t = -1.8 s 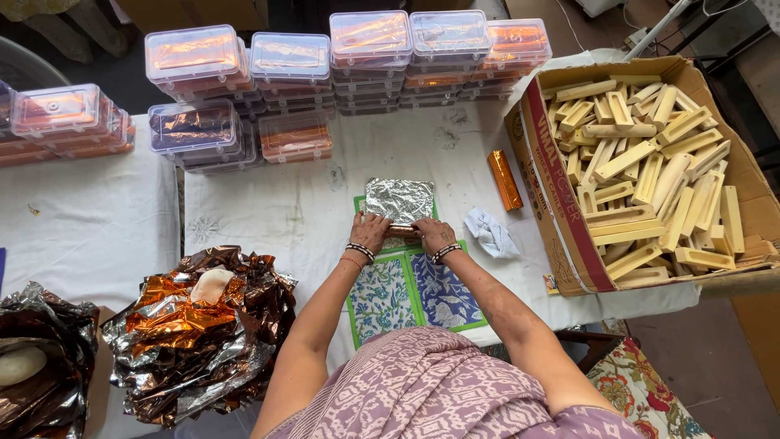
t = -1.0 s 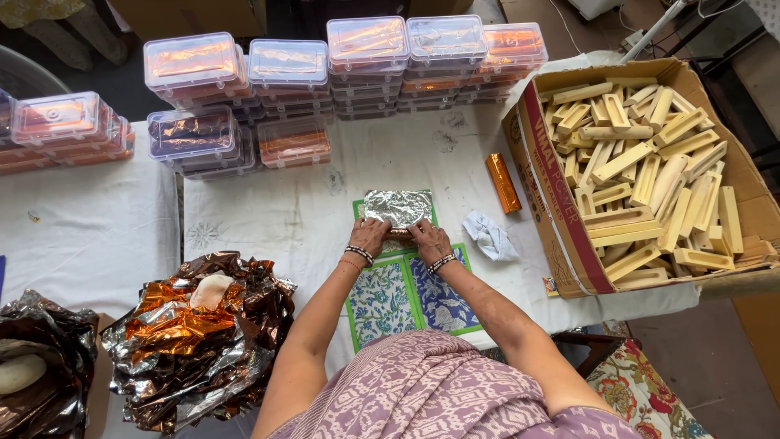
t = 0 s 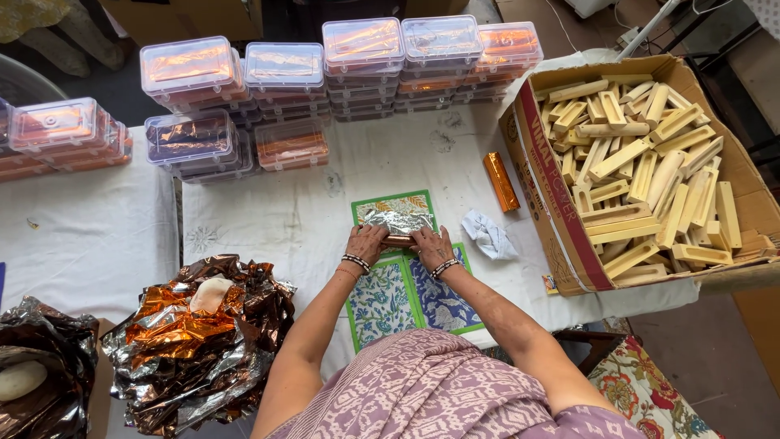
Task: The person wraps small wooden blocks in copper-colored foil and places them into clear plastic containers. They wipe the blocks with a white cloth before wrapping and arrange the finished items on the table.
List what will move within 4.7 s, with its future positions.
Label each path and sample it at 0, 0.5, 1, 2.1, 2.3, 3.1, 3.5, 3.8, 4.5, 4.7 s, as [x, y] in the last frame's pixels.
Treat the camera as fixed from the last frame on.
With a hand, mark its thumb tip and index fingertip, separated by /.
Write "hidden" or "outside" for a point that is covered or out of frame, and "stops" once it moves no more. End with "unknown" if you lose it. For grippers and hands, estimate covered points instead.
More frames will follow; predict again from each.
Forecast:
dark copper foil roll: [399, 238] [398, 235] [399, 239] [398, 241] [401, 238] [400, 213] [391, 212] [387, 228] [480, 179] [486, 177]
left hand: [383, 245]/[387, 233] [386, 243]/[387, 229] [384, 246]/[389, 233] [383, 244]/[389, 232] [381, 240]/[388, 229] [391, 216]/[390, 201] [389, 209]/[387, 201] [378, 206]/[370, 198] [383, 261]/[387, 254] [382, 259]/[385, 254]
right hand: [414, 245]/[411, 233] [409, 243]/[413, 230] [412, 247]/[413, 234] [414, 253]/[406, 233] [418, 246]/[408, 229] [421, 223]/[411, 212] [409, 245]/[407, 217] [409, 252]/[404, 230] [485, 202]/[494, 190] [490, 200]/[501, 189]

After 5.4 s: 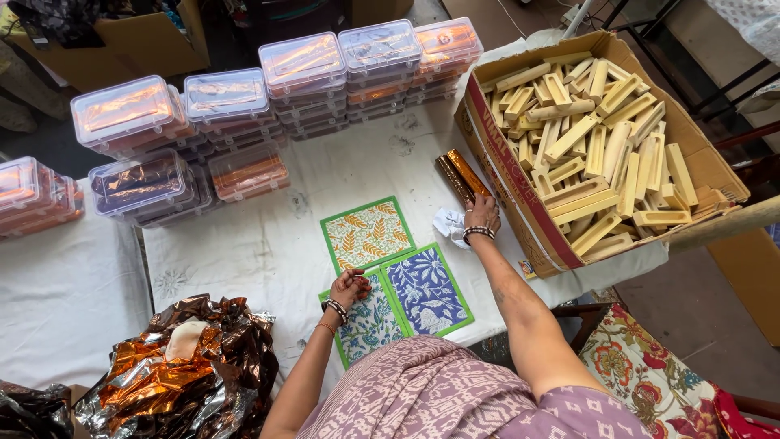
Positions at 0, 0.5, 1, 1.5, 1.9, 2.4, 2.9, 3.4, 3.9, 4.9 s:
white cloth: [451, 224] [452, 234] [452, 242] [455, 249] [454, 252] [456, 260] [452, 263] [448, 261] [446, 258] [365, 262]
clear plastic hinged container: hidden hidden hidden hidden hidden hidden outside outside outside [383, 234]
left hand: [361, 280]/[364, 270] [359, 279]/[362, 271] [351, 277]/[352, 272] [315, 304]/[313, 301] [227, 435]/outside outside outside outside outside [367, 264]/[350, 240]
right hand: [469, 203]/[477, 195] [442, 256]/[444, 234] [444, 265]/[441, 244] [442, 271]/[436, 249] [441, 270]/[435, 250] [451, 272]/[443, 251] [450, 274]/[445, 254] [450, 264]/[451, 254] [457, 258]/[454, 246] [370, 269]/[358, 235]

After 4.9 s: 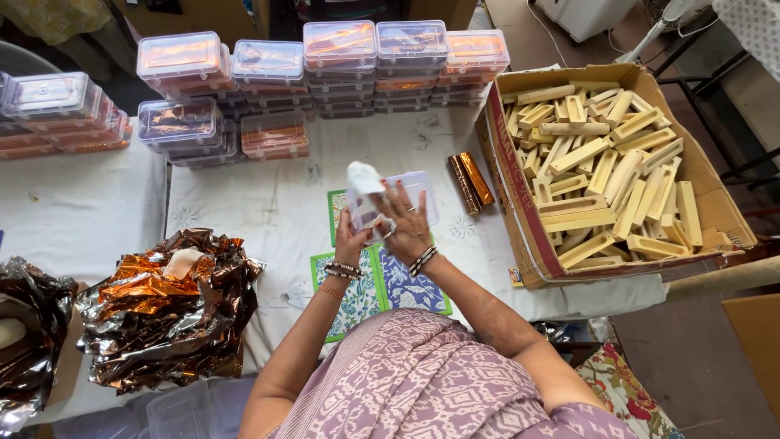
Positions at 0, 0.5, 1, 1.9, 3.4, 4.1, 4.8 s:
white cloth: [367, 189] [339, 197] [400, 184] [416, 182] [414, 176] [427, 192] [423, 199]
clear plastic hinged container: [392, 204] [401, 219] [392, 228] [387, 218] stops
left hand: [372, 228]/[361, 204] [384, 241]/[370, 213] [377, 251]/[355, 207] [362, 214]/[349, 198] [382, 223]/[370, 204] [363, 226]/[355, 202] [369, 225]/[352, 191]
right hand: [372, 224]/[368, 192] [360, 242]/[347, 217] [427, 187]/[416, 193] [436, 188]/[420, 180] [420, 195]/[427, 186] [454, 188]/[442, 188] [441, 185]/[431, 187]

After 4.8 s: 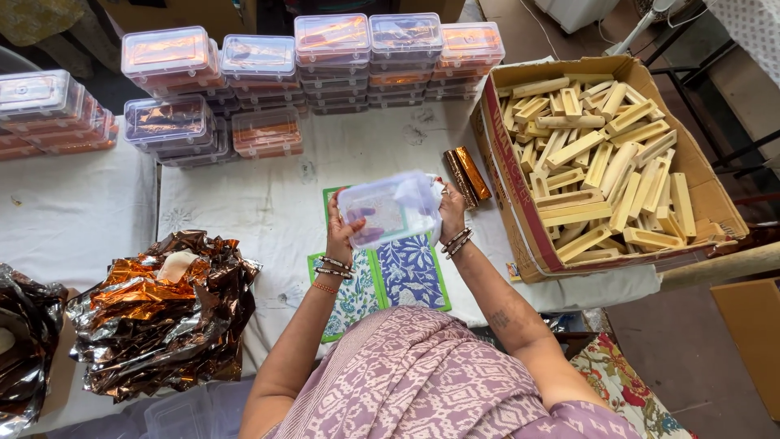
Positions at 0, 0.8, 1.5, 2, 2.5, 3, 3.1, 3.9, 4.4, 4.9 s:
white cloth: [422, 198] [418, 268] [418, 268] [418, 268] [418, 268] [418, 268] [418, 268] [418, 268] [418, 268] [421, 247]
clear plastic hinged container: [386, 211] [374, 211] [391, 217] [387, 220] [379, 214] [388, 219] [388, 219] [372, 201] [379, 230] [360, 215]
left hand: [365, 223]/[348, 188] [345, 211]/[340, 200] [368, 216]/[354, 205] [362, 216]/[352, 208] [361, 217]/[329, 187] [358, 239]/[349, 187] [361, 239]/[348, 186] [340, 210]/[319, 197] [353, 254]/[358, 227] [342, 221]/[339, 232]
right hand: [437, 180]/[428, 183] [407, 218]/[408, 202] [376, 246]/[379, 224] [391, 233]/[396, 216] [411, 225]/[415, 215] [445, 190]/[442, 183] [438, 196]/[428, 200] [423, 212]/[418, 200] [427, 232]/[415, 224] [419, 256]/[424, 230]

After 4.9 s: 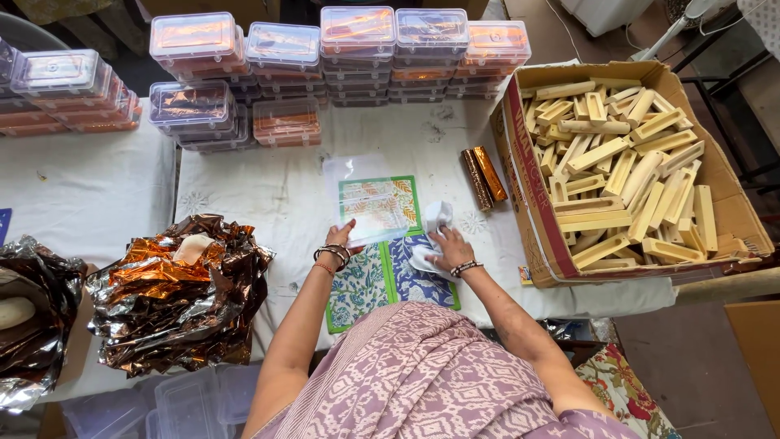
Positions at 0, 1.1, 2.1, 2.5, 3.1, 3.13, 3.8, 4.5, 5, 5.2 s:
dark copper foil roll: [475, 180] [475, 180] [475, 180] [475, 180] [467, 170] [466, 171] [429, 163] [391, 179] [390, 181] [386, 188]
clear plastic hinged container: [369, 210] [372, 206] [372, 206] [372, 206] [372, 206] [372, 206] [374, 204] [379, 187] stops
left hand: [351, 215]/[347, 225] [350, 247]/[337, 228] [347, 248]/[333, 232] [351, 250]/[336, 234] [348, 249]/[334, 233] [347, 248]/[334, 233] [355, 230]/[356, 227] [364, 175]/[358, 140] [360, 177]/[361, 174] [363, 192]/[363, 179]
right hand: [426, 254]/[432, 228] [430, 256]/[434, 234] [481, 196]/[484, 187] [480, 198]/[485, 183] [476, 194]/[481, 182] [474, 197]/[481, 183] [443, 182]/[443, 174] [426, 182]/[412, 181] [421, 180]/[415, 171] [418, 187]/[412, 176]

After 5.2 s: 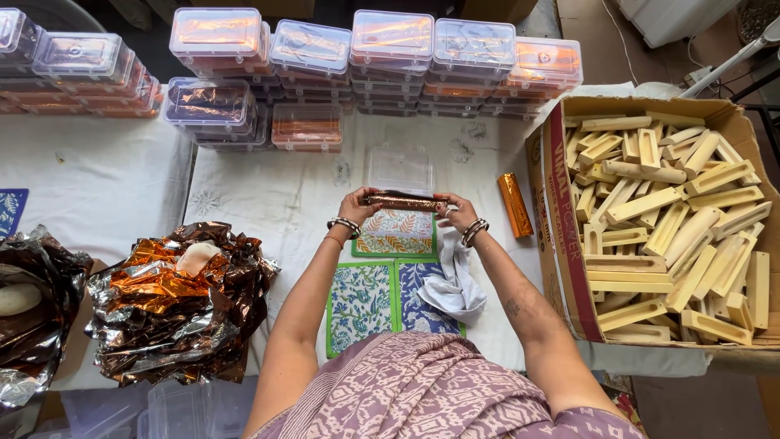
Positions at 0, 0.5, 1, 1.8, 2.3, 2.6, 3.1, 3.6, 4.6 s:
dark copper foil roll: [405, 204] [401, 217] [398, 221] [397, 218] [394, 219] [393, 219] [393, 222] [393, 220] [392, 227]
clear plastic hinged container: [397, 221] [397, 221] [399, 207] [402, 204] [403, 204] [402, 205] [400, 207] stops
left hand: [381, 205]/[382, 192] [380, 226]/[374, 213] [376, 222]/[376, 213] [385, 223]/[375, 199] [385, 223]/[376, 202] [384, 223]/[376, 202] [385, 225]/[368, 196] [390, 230]/[364, 201] [391, 231]/[368, 204]
right hand: [438, 206]/[434, 194] [426, 215]/[426, 207] [422, 213]/[425, 214] [422, 211]/[427, 214] [417, 214]/[421, 215] [413, 220]/[421, 216] [416, 228]/[418, 218] [416, 217]/[418, 211] [414, 229]/[417, 226]

